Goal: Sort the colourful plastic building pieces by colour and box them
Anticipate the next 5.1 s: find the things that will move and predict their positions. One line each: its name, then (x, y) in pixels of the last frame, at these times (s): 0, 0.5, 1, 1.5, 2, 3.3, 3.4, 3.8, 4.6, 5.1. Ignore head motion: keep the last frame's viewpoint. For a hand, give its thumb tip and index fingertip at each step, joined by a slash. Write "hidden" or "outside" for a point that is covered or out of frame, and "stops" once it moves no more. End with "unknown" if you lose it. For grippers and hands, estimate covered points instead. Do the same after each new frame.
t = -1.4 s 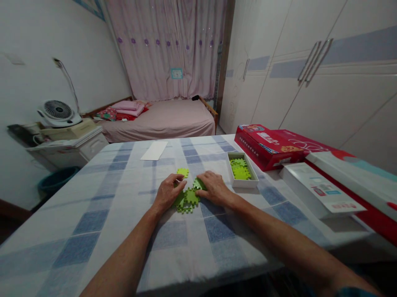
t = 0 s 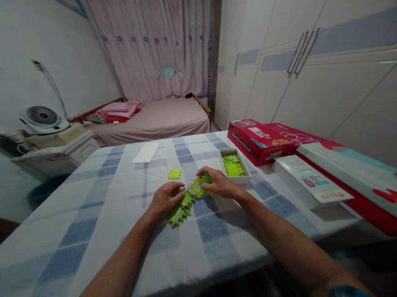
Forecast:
small bunch of green building pieces: (200, 185) (239, 163) (237, 168) (237, 168) (237, 168) hidden hidden hidden hidden hidden
pile of green building pieces: (181, 210) (181, 208) (181, 208) (179, 202) (183, 203) (236, 164) stops
left hand: (183, 193)/(185, 187) (183, 192)/(184, 187) (181, 184)/(182, 180) (173, 176)/(179, 173) (184, 194)/(185, 174) (187, 187)/(190, 183) (187, 187)/(191, 183) (188, 188)/(191, 184) (189, 190)/(191, 186) (172, 179)/(172, 175)
right hand: (206, 185)/(199, 177) (237, 162)/(233, 155) (214, 174)/(208, 169) (176, 224)/(181, 190) (185, 212)/(179, 193) (240, 159)/(237, 150) (234, 165)/(234, 156) (229, 157)/(227, 155) (232, 156)/(229, 151) (224, 159)/(221, 152)

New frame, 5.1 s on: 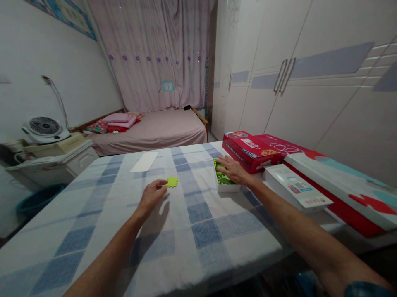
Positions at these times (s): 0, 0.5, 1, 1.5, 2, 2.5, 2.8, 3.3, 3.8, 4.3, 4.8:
lime green square building piece: (172, 182) (174, 182) (195, 175) (221, 176) (222, 175) (224, 178) (230, 162) hidden hidden hidden hidden
left hand: (170, 186)/(170, 183) (176, 186)/(177, 180) (198, 177)/(197, 172) (220, 179)/(221, 171) (221, 181)/(220, 169) (218, 183)/(221, 175) (214, 185)/(218, 178) (216, 189)/(220, 178) stops
right hand: (218, 168)/(216, 161) (214, 171)/(211, 165) (224, 164)/(222, 159) (231, 173)/(228, 164) (227, 178)/(223, 171) (228, 176)/(226, 173) (233, 158)/(231, 158) (225, 160)/(224, 162) (222, 158)/(222, 160) (228, 161)/(228, 164) (225, 172)/(223, 171)

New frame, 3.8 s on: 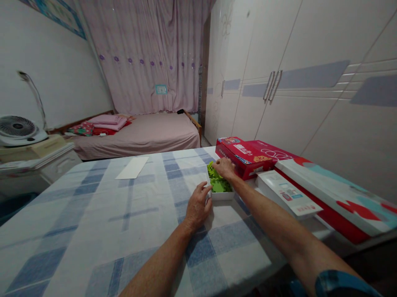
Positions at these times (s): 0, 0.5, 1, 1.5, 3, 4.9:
small white cardboard box: (220, 186) (220, 186) (220, 186) (220, 186) (220, 186) (227, 195)
white card lid with red print: (133, 167) (133, 167) (133, 167) (133, 167) (138, 163) (231, 183)
left hand: (208, 199)/(213, 187) (209, 200)/(213, 187) (209, 200)/(214, 187) (210, 202)/(215, 187) (140, 171)/(128, 170) (224, 195)/(215, 181)
right hand: (215, 164)/(215, 166) (221, 167)/(221, 170) (218, 179)/(216, 178) (220, 170)/(216, 167) (233, 176)/(232, 173) (235, 184)/(228, 179)

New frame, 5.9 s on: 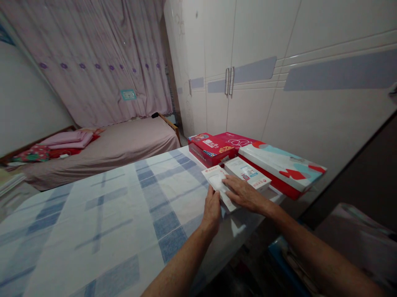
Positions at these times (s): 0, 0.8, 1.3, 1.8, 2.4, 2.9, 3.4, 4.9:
small white cardboard box: (223, 200) (230, 197) (232, 193) (232, 193) (232, 193) (232, 193) (232, 193) (138, 230)
white card lid with red print: (220, 183) (227, 180) (231, 184) (231, 184) (231, 184) (231, 184) (229, 183) (140, 200)
right hand: (226, 193)/(220, 184) (230, 202)/(226, 184) (230, 211)/(223, 205) (202, 222)/(200, 214) (223, 216)/(220, 204) (234, 205)/(257, 188) (229, 204)/(254, 186) (149, 209)/(146, 213)

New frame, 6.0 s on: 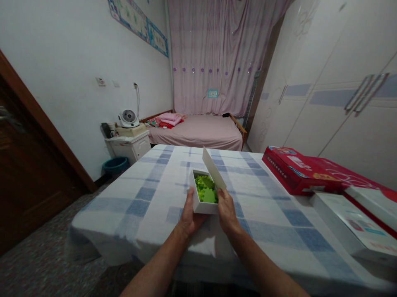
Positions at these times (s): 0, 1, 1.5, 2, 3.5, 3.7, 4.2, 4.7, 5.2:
small white cardboard box: (205, 194) (147, 178) (135, 169) hidden hidden (185, 159) stops
white card lid with red print: (213, 170) (233, 178) (231, 180) (232, 179) (220, 196) (220, 197) (188, 152) (184, 151) (184, 151)
pile of green building pieces: (205, 188) (159, 188) (158, 183) stops
left hand: (196, 186)/(207, 186) (152, 174)/(148, 173) (135, 170)/(132, 168) unknown
right hand: (217, 186)/(212, 183) (238, 192)/(235, 191) (237, 193)/(234, 194) (238, 192)/(235, 192) (236, 202)/(233, 200) (237, 202)/(234, 202) (238, 201)/(234, 201) (256, 202)/(253, 199) (352, 237)/outside

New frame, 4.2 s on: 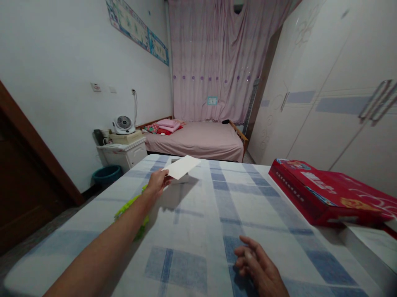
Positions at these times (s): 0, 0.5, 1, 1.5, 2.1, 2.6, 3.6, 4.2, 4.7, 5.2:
white phone-style cardboard box: (371, 256) (371, 256) (371, 256) (395, 280) (241, 256) (208, 248) (118, 205) (126, 198) hidden hidden
printed card lid with pink and blue picture: (380, 247) (380, 247) (380, 247) outside (255, 236) (224, 223) (208, 218) stops
pile of purple building pieces: hidden hidden hidden hidden hidden (214, 260) (116, 227) (133, 225) (161, 230) (161, 230)
left hand: (172, 172)/(171, 170) (181, 187)/(180, 182) (213, 235)/(212, 230) (212, 236)/(212, 230) (232, 250)/(240, 245) (195, 238)/(212, 231) (102, 202)/(118, 195) (126, 189)/(133, 189) unknown
right hand: (247, 246)/(240, 239) (274, 250)/(267, 239) outside outside (270, 286)/(287, 256) (225, 280)/(234, 245) (209, 250)/(206, 232) (209, 252)/(206, 235) stops

